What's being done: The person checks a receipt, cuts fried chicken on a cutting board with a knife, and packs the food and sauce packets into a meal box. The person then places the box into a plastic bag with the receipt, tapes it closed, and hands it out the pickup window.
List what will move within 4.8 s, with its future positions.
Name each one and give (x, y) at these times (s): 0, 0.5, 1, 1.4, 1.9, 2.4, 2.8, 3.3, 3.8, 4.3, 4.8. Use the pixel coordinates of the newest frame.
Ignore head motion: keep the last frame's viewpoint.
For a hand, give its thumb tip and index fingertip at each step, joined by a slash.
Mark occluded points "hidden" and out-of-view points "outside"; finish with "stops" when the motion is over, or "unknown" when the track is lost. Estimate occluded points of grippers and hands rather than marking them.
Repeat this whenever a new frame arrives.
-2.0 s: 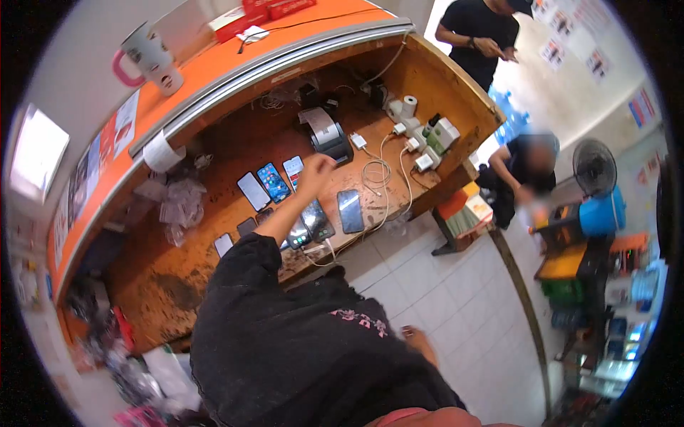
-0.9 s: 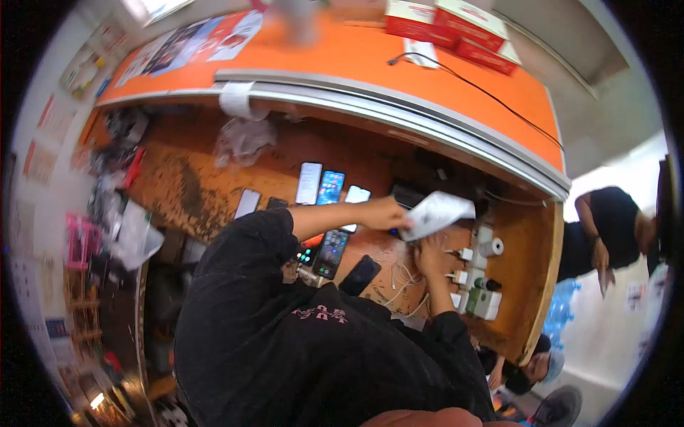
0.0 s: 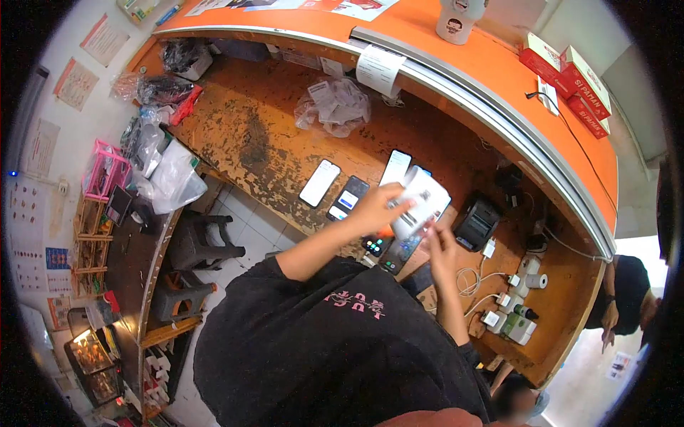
long printed receipt with QR code: (419, 203) (253, 201) (198, 197) (201, 220) (164, 198) (233, 211) (216, 316) (183, 375) (118, 387) (110, 392) (111, 385)
short curled paper slip: (379, 69) (366, 65) (326, 124) hidden hidden hidden hidden hidden hidden hidden hidden
left hand: (413, 203)/(409, 203) (263, 184)/(264, 176) (210, 213)/(202, 204) (206, 236)/(203, 234) (170, 202)/(165, 198) (224, 200)/(215, 180) (210, 289)/(236, 285) (166, 354)/(183, 346) (103, 374)/(100, 360) (108, 393)/(102, 378) (115, 394)/(111, 388)
right hand: (427, 232)/(427, 225) (365, 67)/(365, 59) (321, 106)/(323, 105) (337, 88)/(332, 81) (329, 108)/(326, 97) (270, 208)/(275, 198) (246, 300)/(249, 296) (216, 374)/(219, 369) (134, 378)/(134, 377) (122, 372)/(122, 374) (119, 363)/(118, 370)

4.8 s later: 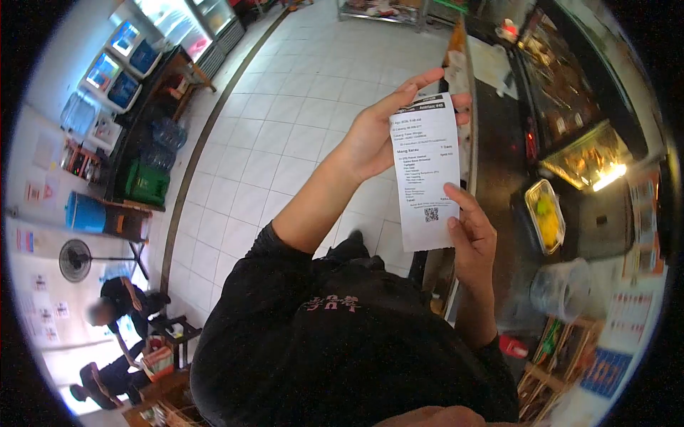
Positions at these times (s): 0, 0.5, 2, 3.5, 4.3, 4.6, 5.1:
long printed receipt with QR code: (426, 173) (444, 146) outside outside outside outside outside
left hand: (412, 83)/(445, 76) (428, 121)/(427, 120) outside outside outside outside outside
right hand: (452, 223)/(447, 192) (469, 161)/(458, 145) outside outside outside (517, 19)/(518, 21) (529, 29)/(542, 31)

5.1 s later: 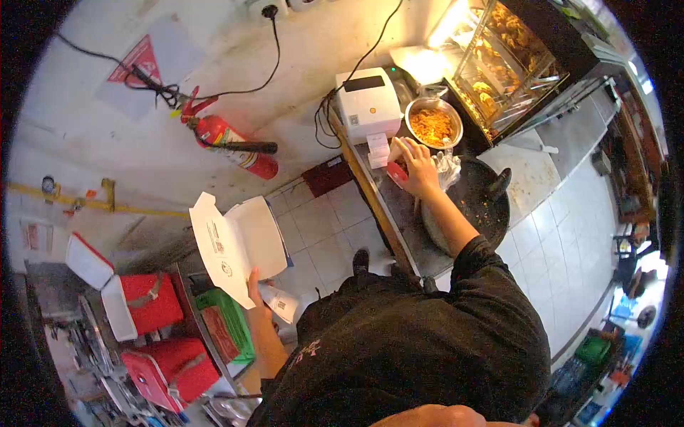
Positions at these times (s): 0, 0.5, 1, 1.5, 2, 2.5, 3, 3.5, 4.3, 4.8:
long printed receipt with QR code: (278, 301) (268, 268) (263, 270) (267, 267) (278, 287) (526, 403) (620, 339) (627, 321) (625, 269) (632, 308)
white and navy cardboard meal box: (239, 246) (248, 181) (233, 188) (251, 179) (379, 289) hidden hidden hidden (645, 292) hidden
round stainless steel bowl: (433, 124) (433, 124) (433, 123) (453, 124) (554, 241) (602, 374) (600, 380) (595, 382) (624, 341) (617, 352)
crumpled clear plastic glove: (446, 169) (445, 175) (454, 181) (464, 187) (464, 187) hidden hidden hidden hidden hidden
left hand: (253, 268)/(254, 267) (252, 230)/(253, 227) (232, 236)/(232, 234) (243, 230)/(243, 226) (265, 240)/(266, 220) (572, 373)/(565, 344) (628, 334)/(632, 313) (631, 329)/(627, 324) (629, 269)/(623, 269) (638, 306)/(635, 304)
right hand: (399, 176)/(401, 138) (435, 161)/(449, 147) (450, 132)/(467, 133) (477, 139)/(484, 136) (563, 284)/(567, 282) (595, 395)/(599, 391) (592, 400)/(592, 399) (591, 395)/(589, 397) (623, 351)/(622, 351) (616, 359)/(615, 360)

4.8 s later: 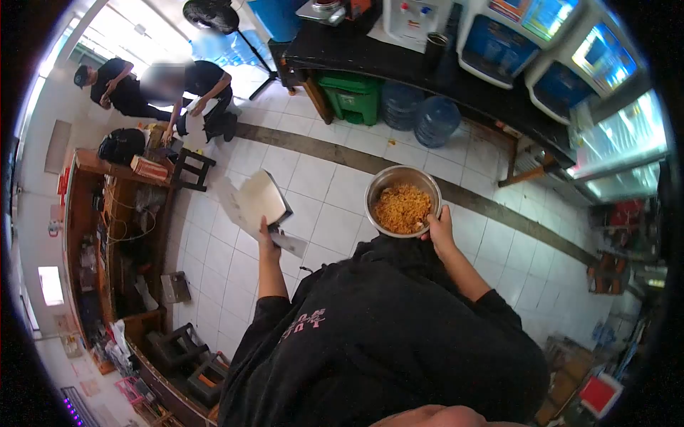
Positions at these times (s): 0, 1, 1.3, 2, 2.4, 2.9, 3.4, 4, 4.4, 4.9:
long printed receipt with QR code: (289, 244) (257, 187) (268, 227) (240, 203) (233, 178) (234, 189) (227, 170) (237, 191) (276, 234) (420, 253)
white and navy cardboard meal box: (254, 203) (230, 167) (248, 206) (220, 186) (216, 160) (218, 172) (218, 149) (219, 166) (246, 216) (380, 261)
round stainless steel bowl: (403, 202) (354, 97) (352, 92) hidden hidden hidden hidden (344, 96) (272, 89) (258, 114)
left hand: (262, 217)/(267, 216) (235, 173)/(241, 178) (252, 210)/(257, 218) (224, 188)/(228, 200) (219, 161)/(222, 176) (221, 172)/(225, 188) (218, 150)/(222, 167) (225, 170)/(230, 184) (251, 219)/(260, 228) (390, 259)/(401, 267)
right hand: (430, 214)/(432, 211) (367, 105)/(366, 104) (363, 94)/(363, 95) (357, 88)/(356, 87) (349, 89)/(348, 88) (347, 89)/(344, 88) (350, 90)/(347, 88) (359, 94)/(358, 94) (292, 75)/(291, 71) (269, 90)/(266, 88)

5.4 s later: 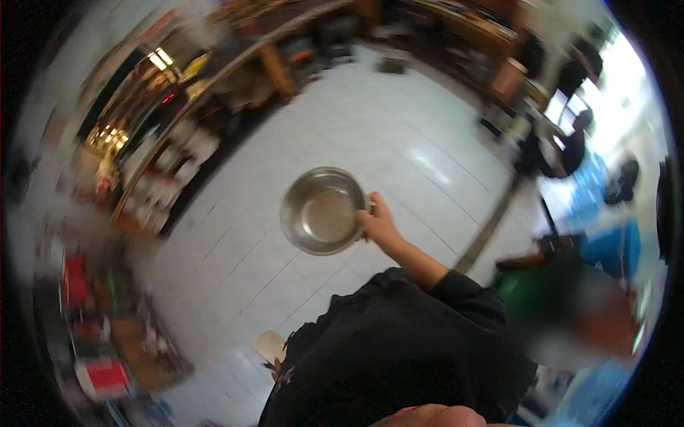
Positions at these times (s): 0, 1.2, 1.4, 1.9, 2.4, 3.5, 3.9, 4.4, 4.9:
long printed receipt with QR code: hidden hidden hidden (130, 267) hidden hidden hidden (106, 251) hidden
white and navy cardboard meal box: (270, 347) (177, 345) (168, 344) (108, 262) (120, 275) (103, 256) (105, 248) (98, 240) (104, 258)
round stainless steel bowl: (324, 210) (138, 259) (137, 229) (121, 181) (115, 168) (125, 166) (114, 167) stops
crumpled clear plastic glove: hidden (124, 181) (124, 181) (124, 181) (124, 181) (124, 181) (120, 180) (110, 161) (114, 166)
left hand: (276, 352)/(271, 352) (218, 347)/(224, 357) (181, 340)/(183, 348) (118, 269)/(124, 271) (129, 277)/(133, 283) (106, 260)/(109, 265) (108, 255)/(111, 259) (101, 247)/(105, 250) (106, 261)/(109, 267)
right hand: (360, 214)/(363, 201) (135, 245)/(138, 245) (136, 221)/(138, 221) (124, 174)/(124, 174) (116, 169)/(118, 168) (121, 154)/(125, 153) (111, 179)/(111, 175) (108, 161)/(107, 160) (116, 159)/(118, 158)

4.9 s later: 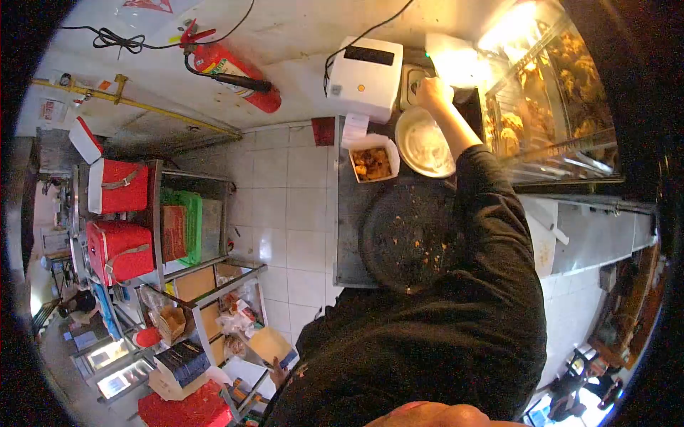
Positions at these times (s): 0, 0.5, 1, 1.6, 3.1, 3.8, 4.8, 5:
long printed receipt with QR code: hidden hidden hidden hidden (464, 297) (430, 328) (234, 399) (213, 378)
white and navy cardboard meal box: (270, 348) (270, 357) (259, 337) (256, 327) (585, 264) (602, 259) hidden hidden
small rectangular steel lid: (417, 86) (417, 84) (427, 70) (449, 49) (545, 146) hidden hidden hidden
left hand: (275, 353)/(276, 354) (278, 357)/(278, 358) (271, 342)/(271, 343) (267, 337)/(266, 336) (445, 267)/(488, 246) (371, 335)/(445, 275) (227, 414)/(224, 397) (208, 395)/(207, 379)
right hand: (423, 92)/(428, 95) (414, 85)/(417, 85) (422, 64)/(425, 75) (449, 53)/(454, 59) (584, 288)/(581, 282) (555, 224)/(557, 218) (105, 261)/(102, 258) (106, 254)/(103, 253)

